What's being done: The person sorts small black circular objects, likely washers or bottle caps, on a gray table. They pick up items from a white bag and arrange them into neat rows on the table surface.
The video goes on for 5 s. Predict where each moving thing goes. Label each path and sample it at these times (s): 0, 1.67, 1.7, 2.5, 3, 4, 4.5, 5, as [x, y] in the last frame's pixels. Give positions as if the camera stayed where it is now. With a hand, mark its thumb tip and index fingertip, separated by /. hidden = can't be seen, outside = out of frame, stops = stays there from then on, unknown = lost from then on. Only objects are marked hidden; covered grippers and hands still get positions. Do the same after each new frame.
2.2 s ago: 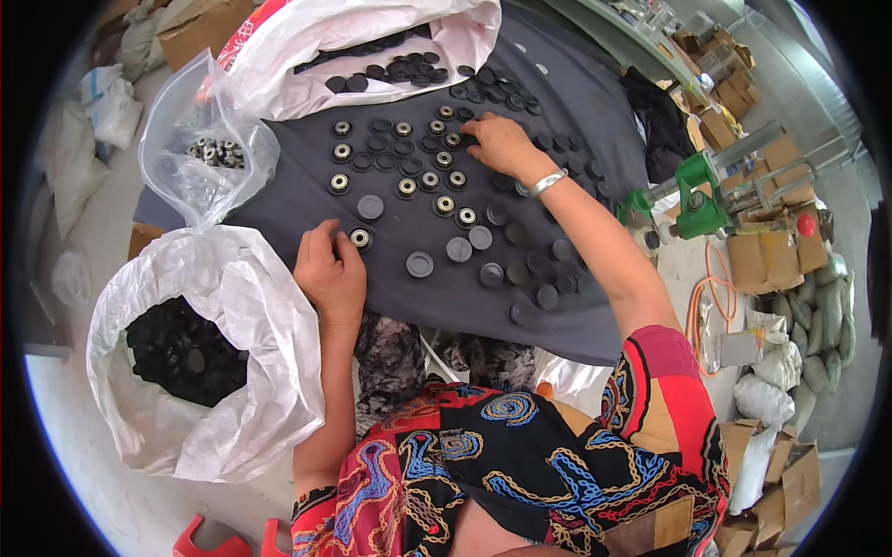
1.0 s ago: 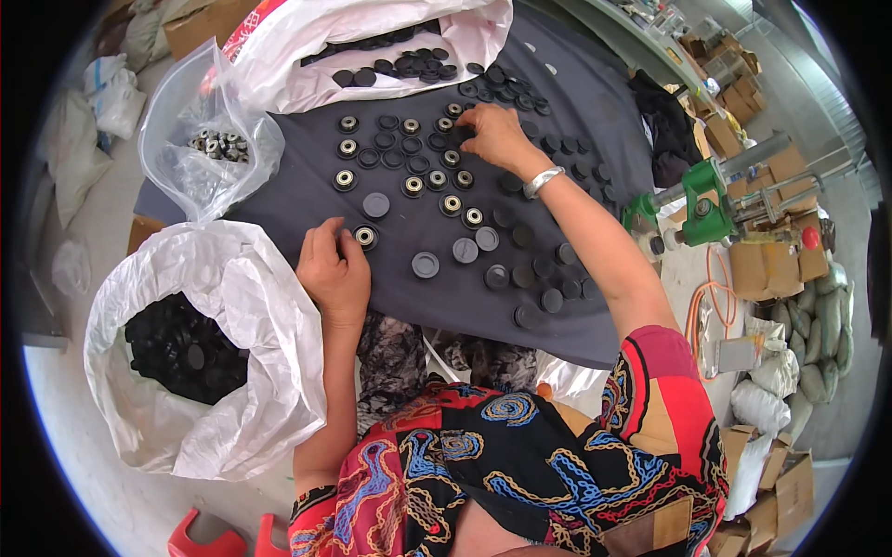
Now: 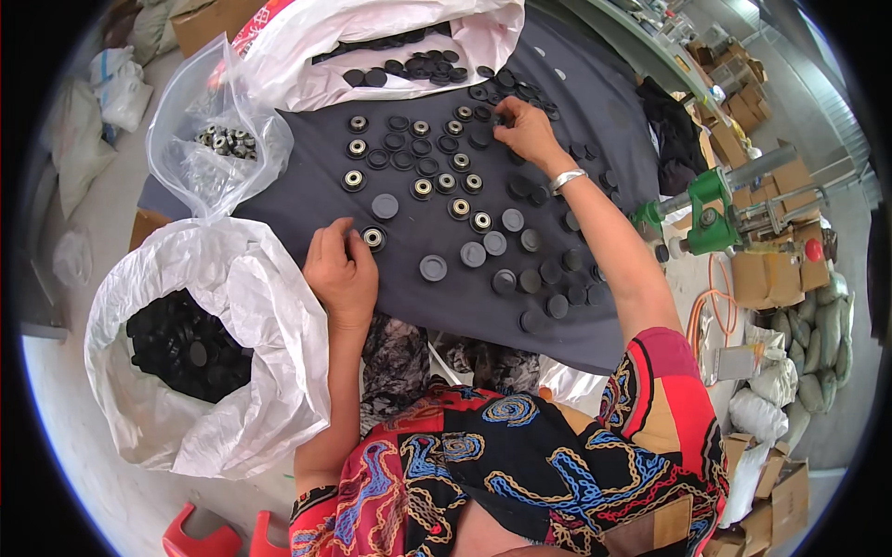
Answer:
black round cap: [485, 71] [485, 71] [485, 71] [485, 71] [485, 71] [458, 60] [436, 89] [436, 108]
right hand: [495, 132]/[496, 118] [475, 119]/[480, 98] [475, 119]/[481, 97] [463, 120]/[462, 100] [468, 112]/[473, 99] [449, 68]/[449, 59] [434, 103]/[435, 92] [442, 108]/[437, 93]

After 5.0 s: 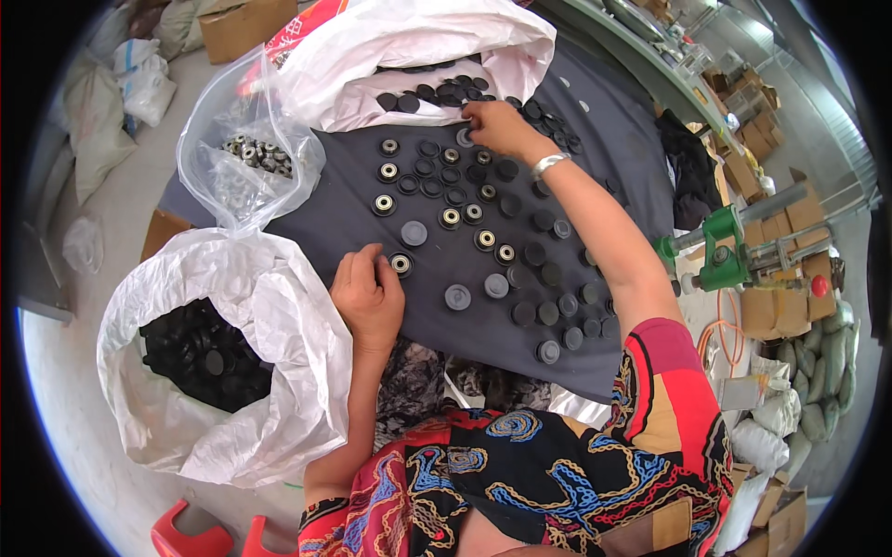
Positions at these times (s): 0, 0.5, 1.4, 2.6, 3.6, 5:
black round cap: [466, 136] [463, 130] [483, 141] [487, 140] hidden hidden
right hand: [471, 137]/[467, 122] [459, 134]/[462, 129] [487, 154]/[480, 133] [510, 169]/[505, 148] [480, 177]/[484, 163] [491, 192]/[487, 174]

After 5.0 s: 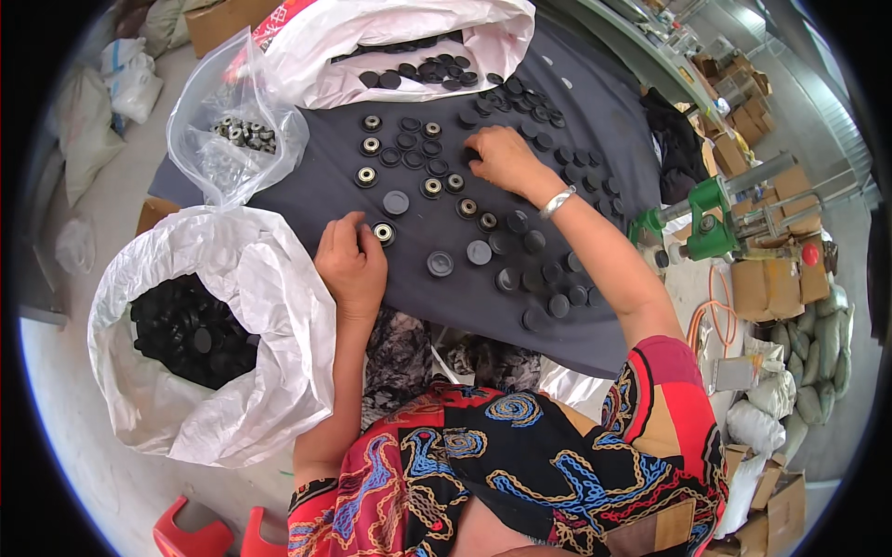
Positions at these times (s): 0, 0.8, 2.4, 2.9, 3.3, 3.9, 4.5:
black plastic ring: [438, 167] [438, 167] [438, 167] [435, 162] [442, 174] [433, 183] [433, 190]
right hand: [476, 167]/[471, 151] [417, 130]/[402, 114] [465, 184]/[469, 164] [435, 168]/[443, 151] [433, 189]/[432, 170] [436, 197]/[430, 177] [411, 168]/[422, 156]

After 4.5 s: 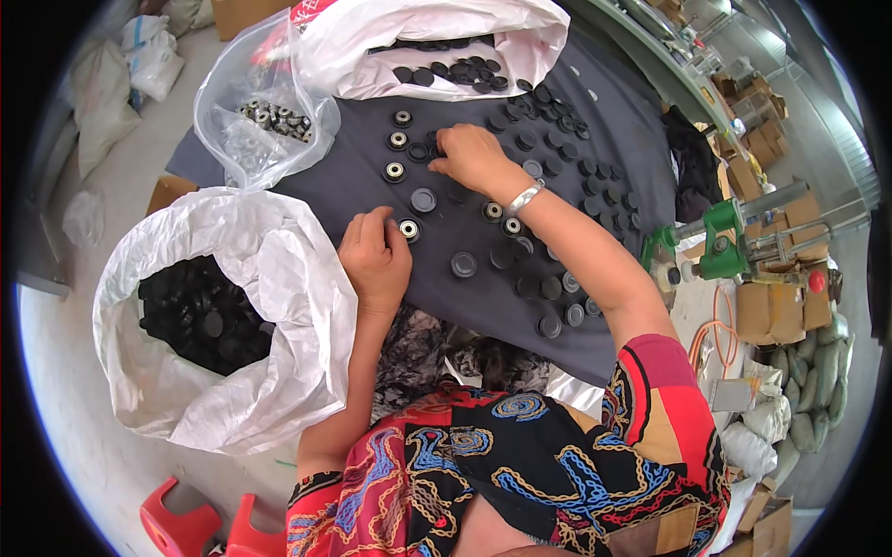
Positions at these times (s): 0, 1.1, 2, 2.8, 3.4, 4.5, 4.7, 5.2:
right hand: [436, 166]/[448, 155] [518, 195]/[526, 193] [491, 216]/[489, 192] [444, 150]/[434, 130] [450, 158]/[442, 136] [515, 232]/[517, 209] stops

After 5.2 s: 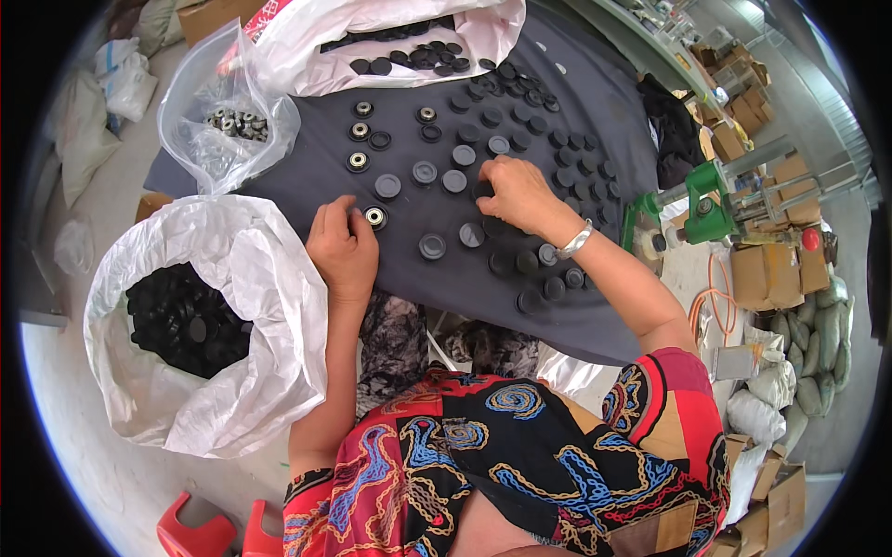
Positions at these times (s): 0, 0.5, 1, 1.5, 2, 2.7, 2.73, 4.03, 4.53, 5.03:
black plastic ring: [431, 134] [431, 134] [427, 129] [427, 140] [427, 134] [431, 109] stops
right hand: [486, 202]/[489, 181] [488, 196]/[492, 177] [428, 142]/[433, 124] [423, 152]/[419, 132] [432, 146]/[420, 133] [432, 122]/[427, 105] [431, 122]/[426, 105] [417, 54]/[412, 56] [395, 62]/[391, 44] [377, 74]/[372, 58]

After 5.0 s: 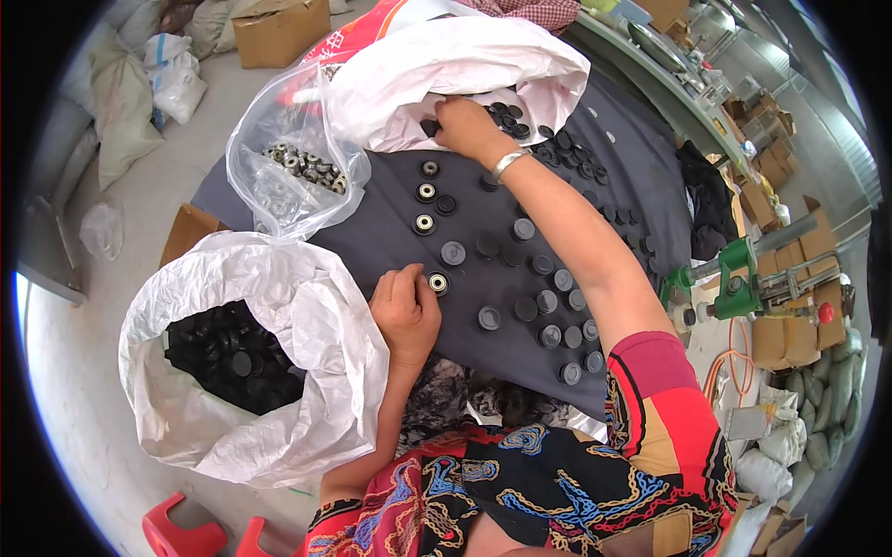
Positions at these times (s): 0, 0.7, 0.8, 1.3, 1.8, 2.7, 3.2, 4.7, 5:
black round cap: hidden [466, 136] [472, 133] [430, 168] [446, 169] stops
right hand: [439, 131]/[435, 113] [470, 143]/[465, 132] [474, 145]/[467, 129] [439, 180]/[425, 161] [456, 164]/[448, 149] [461, 102]/[459, 93] [437, 131]/[427, 118] [428, 77]/[431, 57] [454, 81]/[449, 68]

